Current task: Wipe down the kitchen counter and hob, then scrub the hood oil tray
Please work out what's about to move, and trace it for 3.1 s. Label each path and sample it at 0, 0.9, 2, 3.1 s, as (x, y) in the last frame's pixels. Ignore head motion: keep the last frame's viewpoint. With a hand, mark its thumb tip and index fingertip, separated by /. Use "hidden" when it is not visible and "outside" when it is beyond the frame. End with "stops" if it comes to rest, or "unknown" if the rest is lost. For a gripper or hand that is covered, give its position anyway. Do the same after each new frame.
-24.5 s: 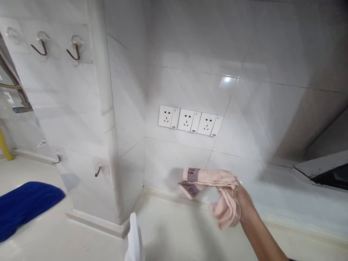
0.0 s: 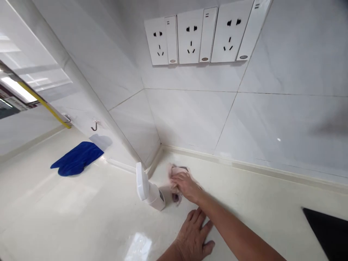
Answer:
pink cloth with purple band: (177, 180) (219, 185) (275, 258) outside
left hand: (213, 247)/(214, 221) (211, 244)/(212, 224) (207, 227)/(209, 219) outside
right hand: (175, 184)/(170, 182) (212, 189)/(214, 180) outside unknown

